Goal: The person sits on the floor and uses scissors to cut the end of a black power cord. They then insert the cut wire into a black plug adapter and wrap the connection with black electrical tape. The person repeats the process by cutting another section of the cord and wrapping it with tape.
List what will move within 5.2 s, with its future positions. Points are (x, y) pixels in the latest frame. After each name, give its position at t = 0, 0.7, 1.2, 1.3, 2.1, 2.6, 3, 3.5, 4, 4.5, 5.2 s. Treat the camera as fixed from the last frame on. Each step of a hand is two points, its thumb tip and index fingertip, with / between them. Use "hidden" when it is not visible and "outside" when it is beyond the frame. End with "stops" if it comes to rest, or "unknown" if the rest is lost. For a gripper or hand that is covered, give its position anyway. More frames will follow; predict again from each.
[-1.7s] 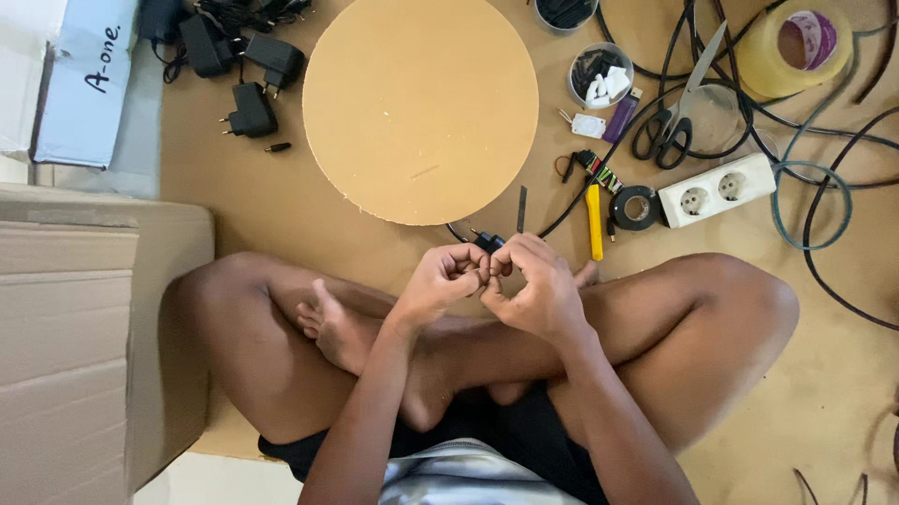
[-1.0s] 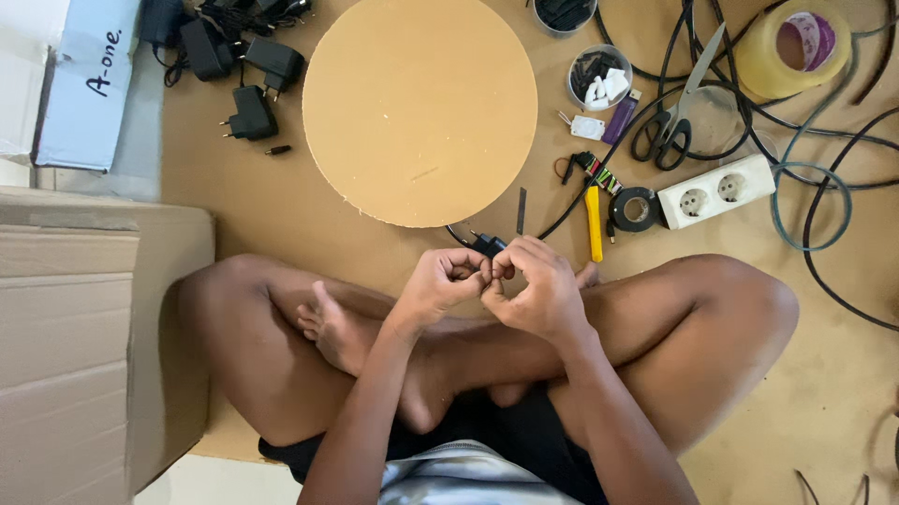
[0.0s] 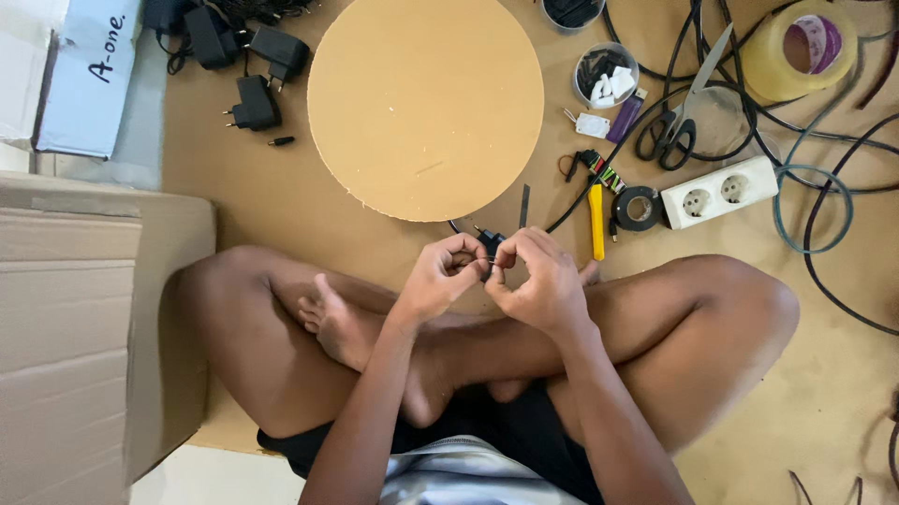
left hand: (486, 265)/(488, 260) (490, 276)/(492, 269) (492, 274)/(496, 267) (490, 266)/(497, 262) (466, 244)/(469, 248) (480, 249)/(484, 254) (479, 263)/(488, 260) (493, 269)/(495, 264) (490, 275)/(494, 269) (489, 261)/(497, 262) (452, 237)/(457, 236)
right hand: (500, 264)/(504, 267) (499, 273)/(501, 276) (503, 276)/(505, 277) (505, 270)/(506, 271) (533, 241)/(540, 230) (490, 260)/(491, 255) (499, 263)/(499, 262) (501, 271)/(505, 270) (500, 277)/(504, 275) (508, 267)/(511, 268) (545, 245)/(550, 242)

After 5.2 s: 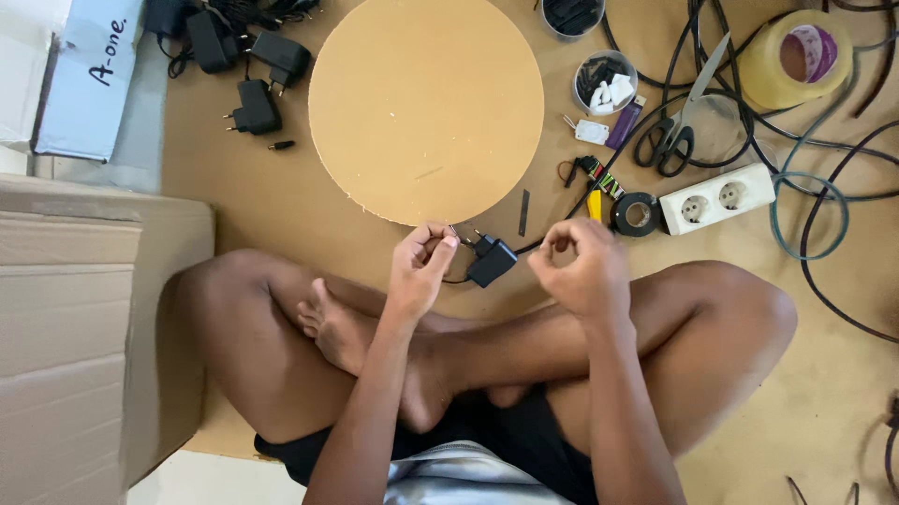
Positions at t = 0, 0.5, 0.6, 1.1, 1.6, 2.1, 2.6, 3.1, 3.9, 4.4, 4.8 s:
left hand: (452, 242)/(458, 241) (479, 256)/(482, 255) (484, 259)/(485, 258) (488, 263)/(490, 260) (489, 268)/(491, 267) (492, 276)/(494, 270) (494, 277)/(498, 271) (498, 272)/(502, 263) (455, 241)/(462, 243) (467, 246)/(474, 249) (474, 247)/(479, 251)
right hand: (546, 250)/(550, 248) (521, 244)/(508, 239) (502, 260)/(498, 255) (501, 267)/(500, 265) (503, 270)/(503, 269) (502, 280)/(503, 279) (503, 284)/(506, 281) (507, 277)/(510, 274) (552, 247)/(557, 249) (478, 253)/(481, 246) (487, 250)/(493, 256)

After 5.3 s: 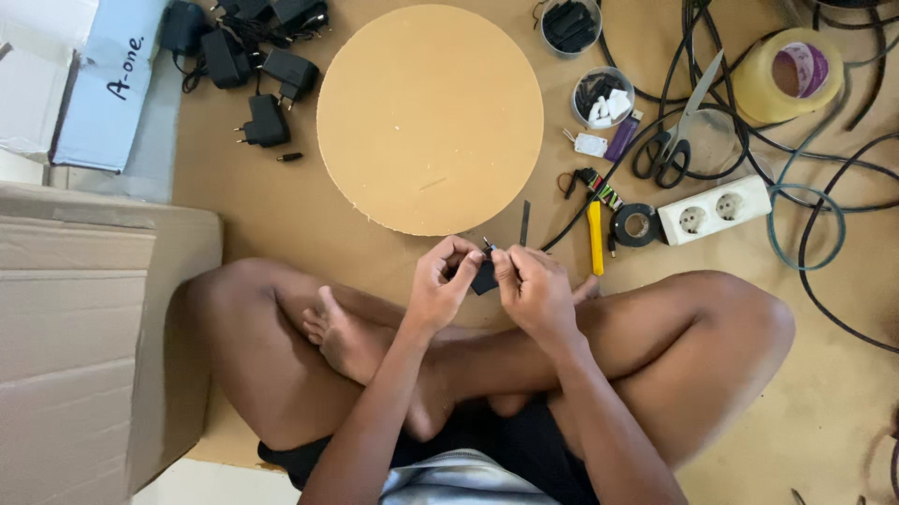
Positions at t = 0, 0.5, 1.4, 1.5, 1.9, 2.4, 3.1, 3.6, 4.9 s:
left hand: (478, 254)/(485, 256) (469, 249)/(474, 251) (478, 260)/(481, 268) (478, 262)/(481, 269) (488, 264)/(484, 278) (492, 267)/(494, 270) (485, 269)/(486, 273) (488, 263)/(487, 273) (494, 268)/(495, 272)
right hand: (497, 251)/(508, 276) (477, 260)/(486, 256) (531, 239)/(534, 219) (507, 251)/(521, 207) (492, 264)/(507, 216) (499, 245)/(498, 236) (491, 264)/(489, 265) (518, 243)/(510, 259) (520, 250)/(521, 267)

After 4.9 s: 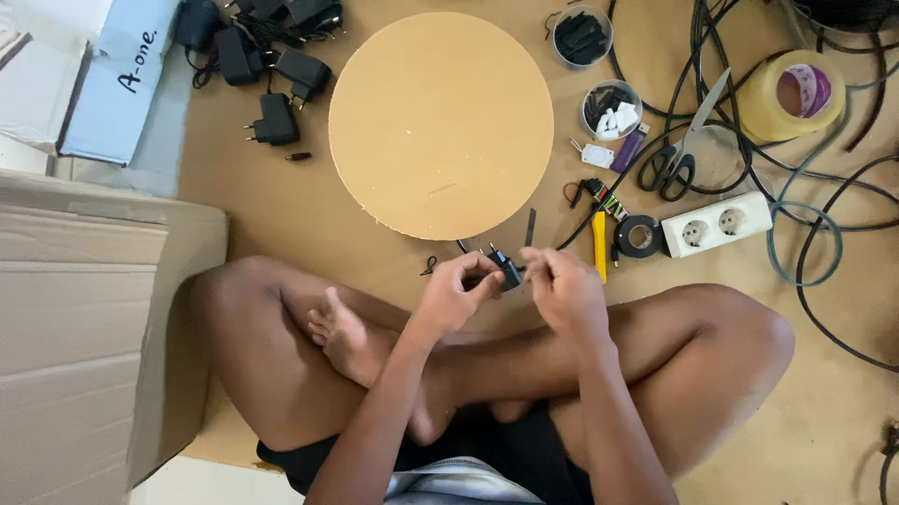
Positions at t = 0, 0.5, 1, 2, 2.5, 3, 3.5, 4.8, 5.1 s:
black power adapter with thin wire: (504, 272) (504, 274) (505, 271) (485, 272) (493, 269) (526, 256) (601, 255) stops
long black power cord: (570, 238) (570, 238) (570, 238) (570, 238) (570, 238) (570, 238) (558, 226) (580, 229) (571, 191)
round cardboard cable spool: (441, 126) (441, 126) (441, 126) (441, 126) (441, 126) (440, 122) (421, 87) stops
left hand: (501, 275)/(503, 279) (503, 275)/(503, 280) (509, 277)/(508, 278) (482, 276)/(487, 275) (463, 272)/(464, 268) (436, 218)/(432, 228) (524, 240)/(528, 226) (444, 276)/(462, 253) (387, 229)/(395, 219)
right hand: (529, 258)/(529, 275) (512, 266)/(513, 272) (521, 257)/(531, 280) (540, 243)/(535, 281) (478, 299)/(472, 293) (674, 231)/(652, 242) (589, 270)/(594, 250) (743, 178)/(732, 156) (806, 172)/(809, 168)

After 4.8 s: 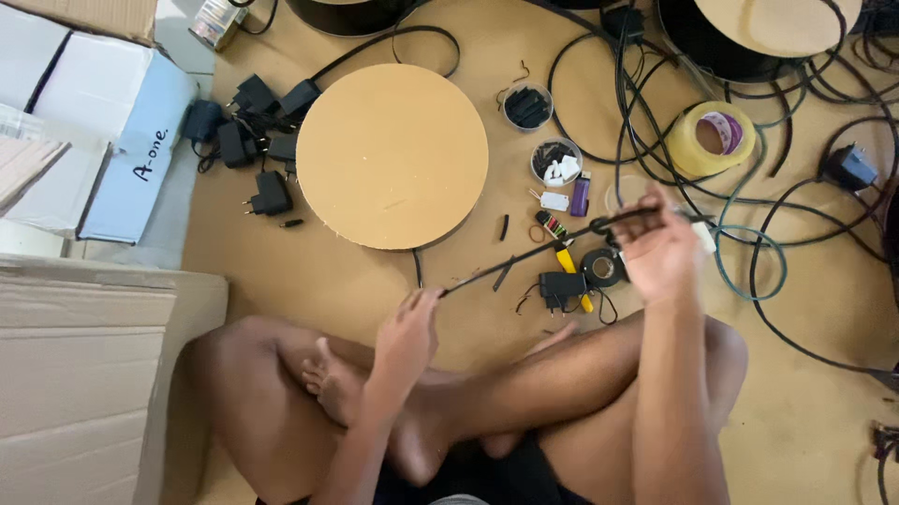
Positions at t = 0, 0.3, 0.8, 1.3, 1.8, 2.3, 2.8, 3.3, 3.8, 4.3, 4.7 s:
long black power cord: (520, 258) (505, 228) (477, 218) (431, 287) (399, 287) (457, 229) (420, 262) (367, 275) (428, 288) (438, 284) (435, 291)
thin dark cutter blade: (503, 275) (503, 275) (503, 275) (503, 275) (503, 275) (503, 275) (503, 275) (503, 275) (497, 273) (492, 272) (502, 256)
left hand: (424, 317)/(439, 294) (368, 278)/(377, 269) (358, 281)/(361, 266) (276, 290)/(264, 256) (302, 296)/(314, 295) (251, 262)/(232, 255) (277, 253)/(218, 239) (423, 310)/(441, 322) (424, 296)/(417, 271) (443, 293)/(440, 298) (444, 299)/(445, 297)
right hand: (666, 207)/(655, 190) (718, 198)/(717, 195) (626, 207)/(612, 219) (427, 295)/(433, 284) (479, 257)/(482, 247) (754, 225)/(741, 184) (577, 288)/(552, 280) (434, 376)/(425, 365) (501, 282)/(512, 284) (503, 288)/(509, 290) (500, 280)/(508, 268)

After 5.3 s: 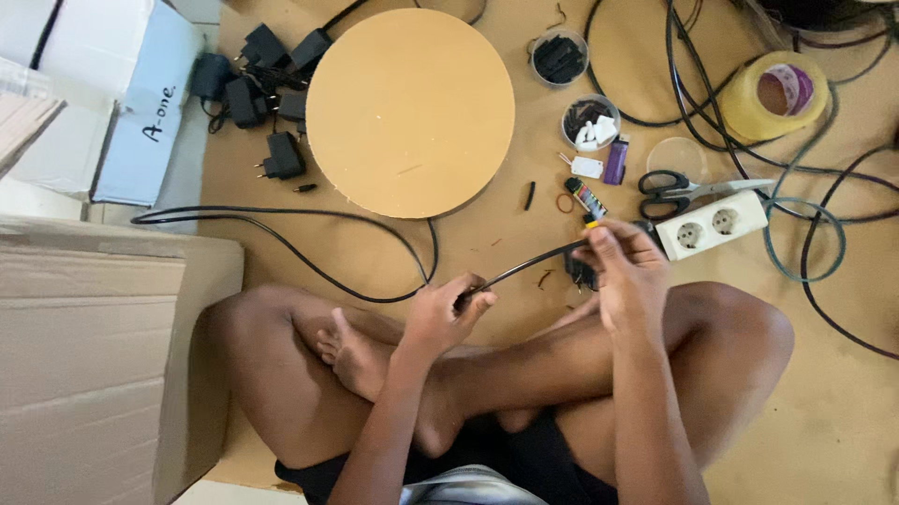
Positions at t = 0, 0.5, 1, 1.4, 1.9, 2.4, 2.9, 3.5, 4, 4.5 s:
long black power cord: (506, 275) (495, 271) (473, 266) (470, 272) (470, 267) stops
thin dark cutter blade: (539, 222) (553, 217) (517, 258) (490, 263) (493, 260) hidden hidden hidden hidden hidden
left hand: (495, 296)/(484, 287) (465, 284)/(473, 259) (475, 270)/(468, 267) (477, 273)/(472, 274) stops
right hand: (598, 233)/(599, 226) (535, 259)/(545, 234) (530, 276)/(532, 251) (503, 282)/(500, 280) (510, 271)/(506, 257) (496, 285)/(497, 291) (490, 287)/(490, 295) (488, 287)/(488, 296) (495, 287)/(495, 294) (494, 288)/(495, 298)

